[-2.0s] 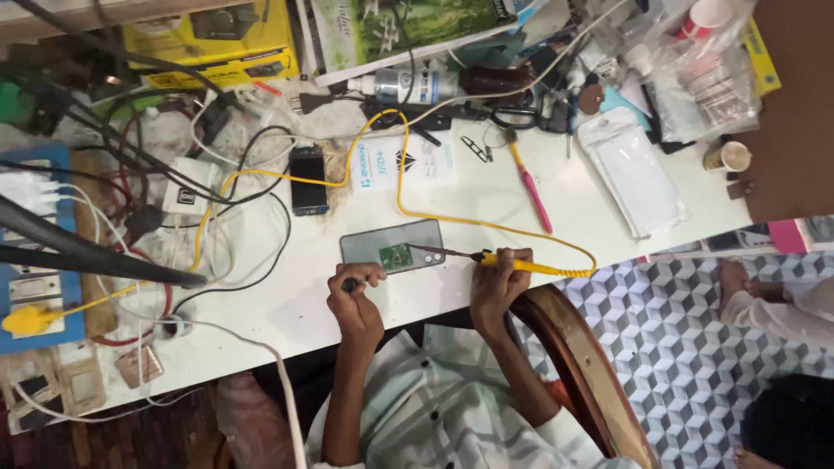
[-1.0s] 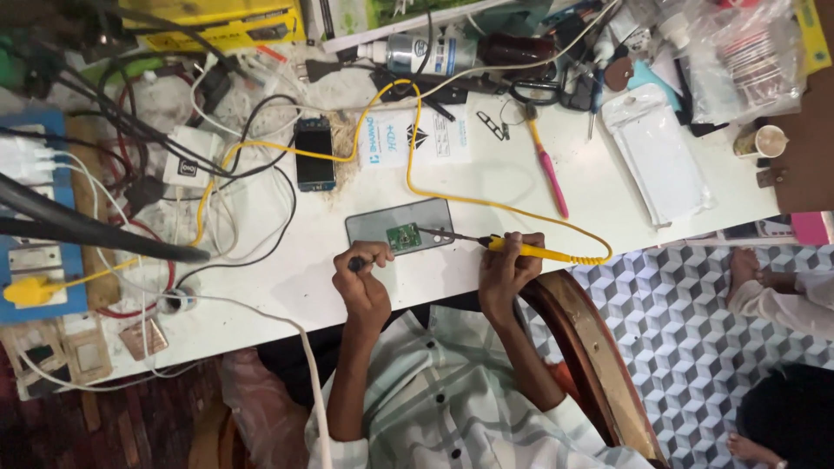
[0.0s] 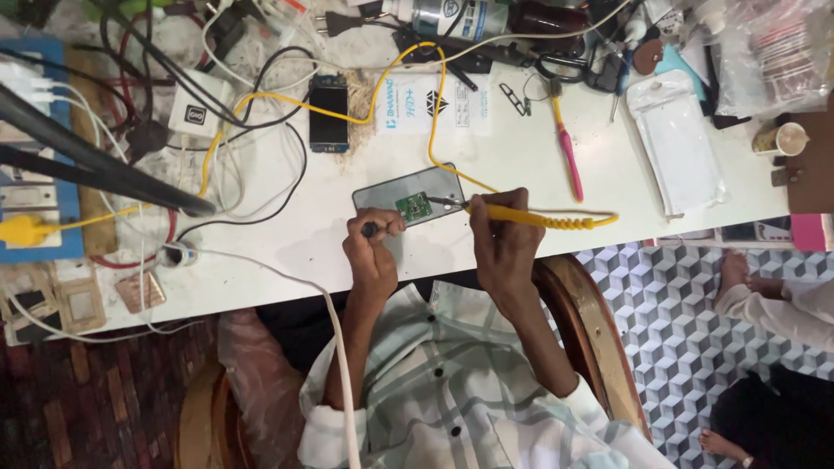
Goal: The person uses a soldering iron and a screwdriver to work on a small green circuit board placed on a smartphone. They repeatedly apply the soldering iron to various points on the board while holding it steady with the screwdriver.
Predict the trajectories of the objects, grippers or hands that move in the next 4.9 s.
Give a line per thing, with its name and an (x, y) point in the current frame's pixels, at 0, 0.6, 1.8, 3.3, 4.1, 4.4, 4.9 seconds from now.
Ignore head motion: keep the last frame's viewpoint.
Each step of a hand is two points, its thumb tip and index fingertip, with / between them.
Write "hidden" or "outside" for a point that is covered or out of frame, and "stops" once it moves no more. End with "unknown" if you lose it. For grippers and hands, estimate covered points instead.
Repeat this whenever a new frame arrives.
yellow soldering iron: (499, 212) (534, 215) (516, 236) (520, 230) (517, 235) stops
small black and yellow screwdriver: (374, 228) (356, 228) (371, 224) (367, 245) (361, 240) stops
left hand: (374, 224)/(380, 222) (359, 222)/(366, 220) (369, 225)/(379, 218) (364, 244)/(372, 235) (360, 235)/(367, 231) stops
right hand: (477, 200)/(486, 209) (548, 213)/(543, 212) (523, 226)/(519, 235) (535, 217)/(523, 227) (525, 224)/(523, 232) stops

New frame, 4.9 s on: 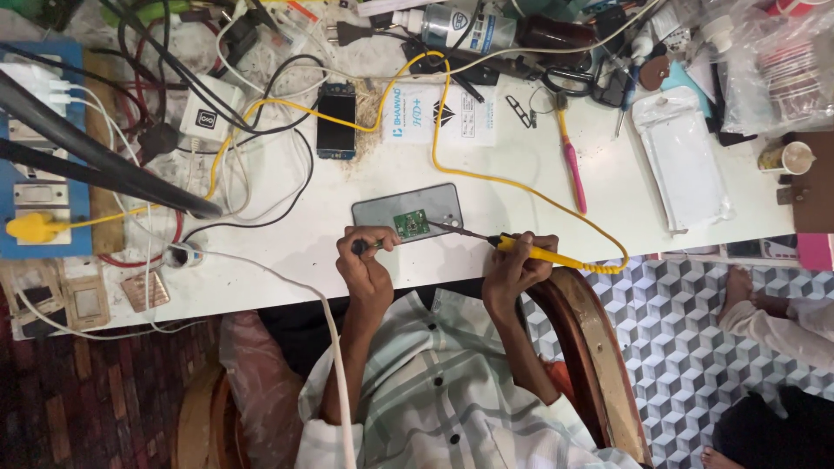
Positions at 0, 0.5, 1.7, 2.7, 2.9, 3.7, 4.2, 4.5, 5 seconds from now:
right hand: (530, 234)/(524, 246) (499, 244)/(530, 242) (521, 239)/(518, 248) (530, 228)/(523, 235) (520, 226)/(517, 237) (527, 231)/(519, 240) stops

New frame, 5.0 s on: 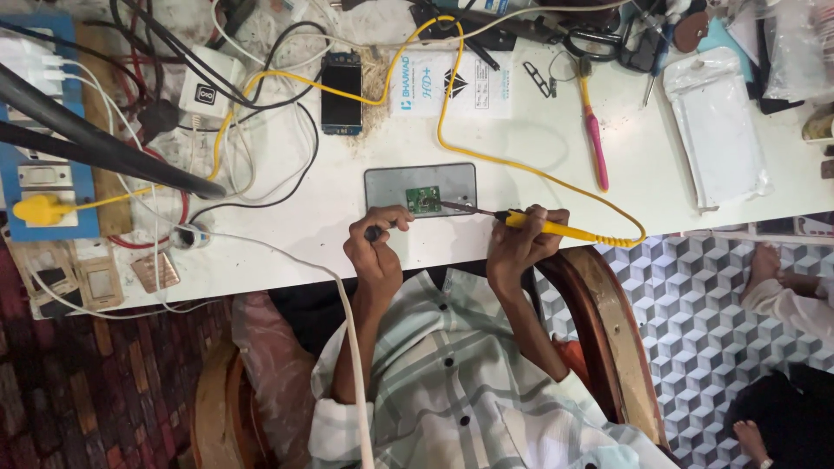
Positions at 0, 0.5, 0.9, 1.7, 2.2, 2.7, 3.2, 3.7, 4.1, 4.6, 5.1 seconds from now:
yellow soldering iron: (528, 223) (525, 224) (512, 240) (622, 193) (562, 209) (542, 209) (530, 213) (530, 211) (531, 210) (521, 222) (497, 224)
right hand: (544, 211)/(534, 217) (538, 210)/(531, 220) (480, 226)/(491, 235) (641, 172)/(630, 183) (575, 194)/(562, 201) (557, 195)/(544, 207) (539, 194)/(533, 209) (543, 193)/(531, 206) (545, 194)/(533, 205) (525, 207)/(524, 217) (474, 211)/(478, 199)

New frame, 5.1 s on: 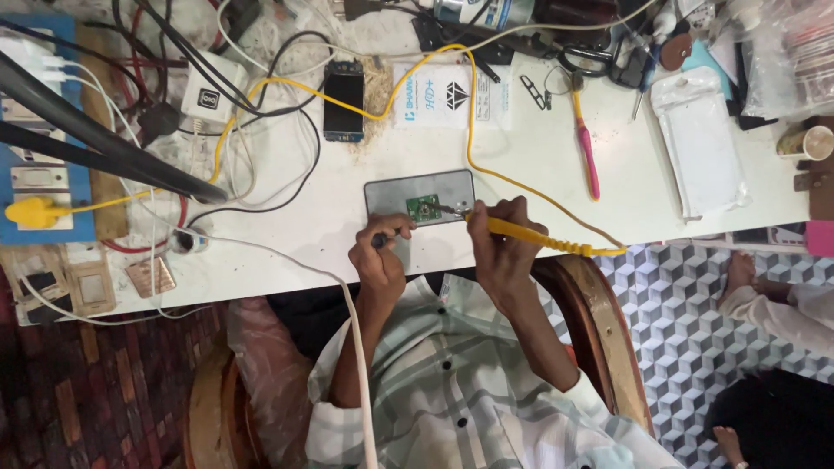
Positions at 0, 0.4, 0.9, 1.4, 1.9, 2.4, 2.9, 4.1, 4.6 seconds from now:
yellow soldering iron: (502, 227) (509, 210) (531, 223) (526, 227) (526, 228) (528, 231) (526, 230) (513, 241) (507, 234)
right hand: (479, 215)/(483, 203) (496, 198)/(503, 206) (543, 213)/(538, 221) (539, 215)/(535, 225) (539, 217)/(534, 226) (542, 218)/(535, 227) (539, 217)/(534, 228) (496, 218)/(507, 237) (484, 222)/(494, 219)

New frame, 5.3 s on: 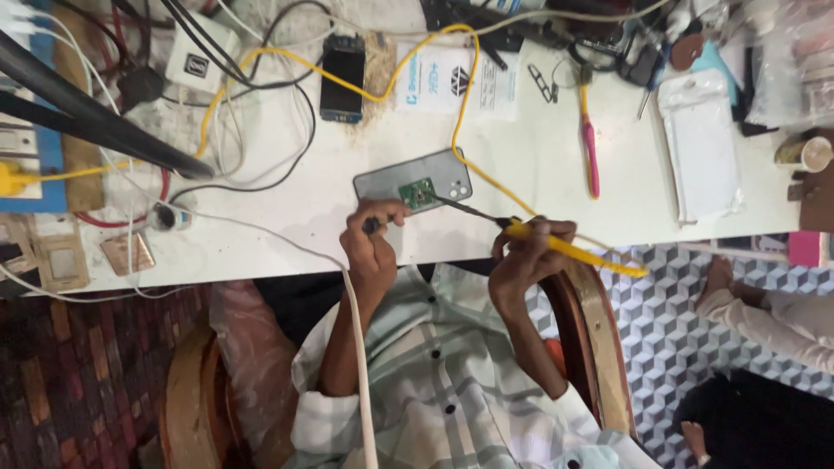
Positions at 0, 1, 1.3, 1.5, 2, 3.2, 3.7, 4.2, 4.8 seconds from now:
right hand: (544, 223)/(537, 230) (548, 218)/(539, 224) (536, 208)/(528, 219) (538, 210)/(531, 225) (550, 210)/(537, 224) (553, 225)/(539, 231) (551, 222)/(536, 229) (549, 222)/(537, 232) (509, 216)/(532, 210)

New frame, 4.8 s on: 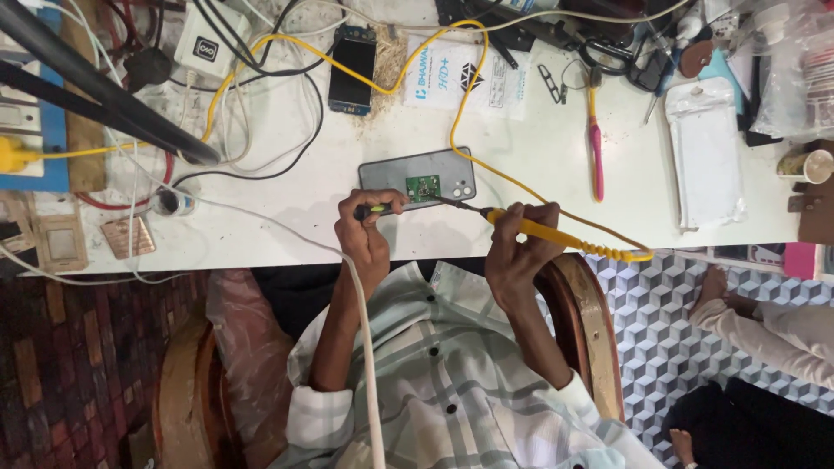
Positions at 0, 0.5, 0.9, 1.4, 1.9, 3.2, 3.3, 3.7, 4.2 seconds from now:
yellow soldering iron: (520, 224) (511, 204) (512, 226) (540, 214) (532, 220) (530, 223) (528, 224) (511, 228) (493, 232)
right hand: (510, 207)/(532, 203) (485, 186)/(498, 196) (487, 212)/(497, 208) (554, 201)/(540, 208) (546, 207)/(530, 215) (545, 212)/(531, 220) (545, 212)/(529, 222) (497, 210)/(504, 206) (461, 214)/(471, 213)

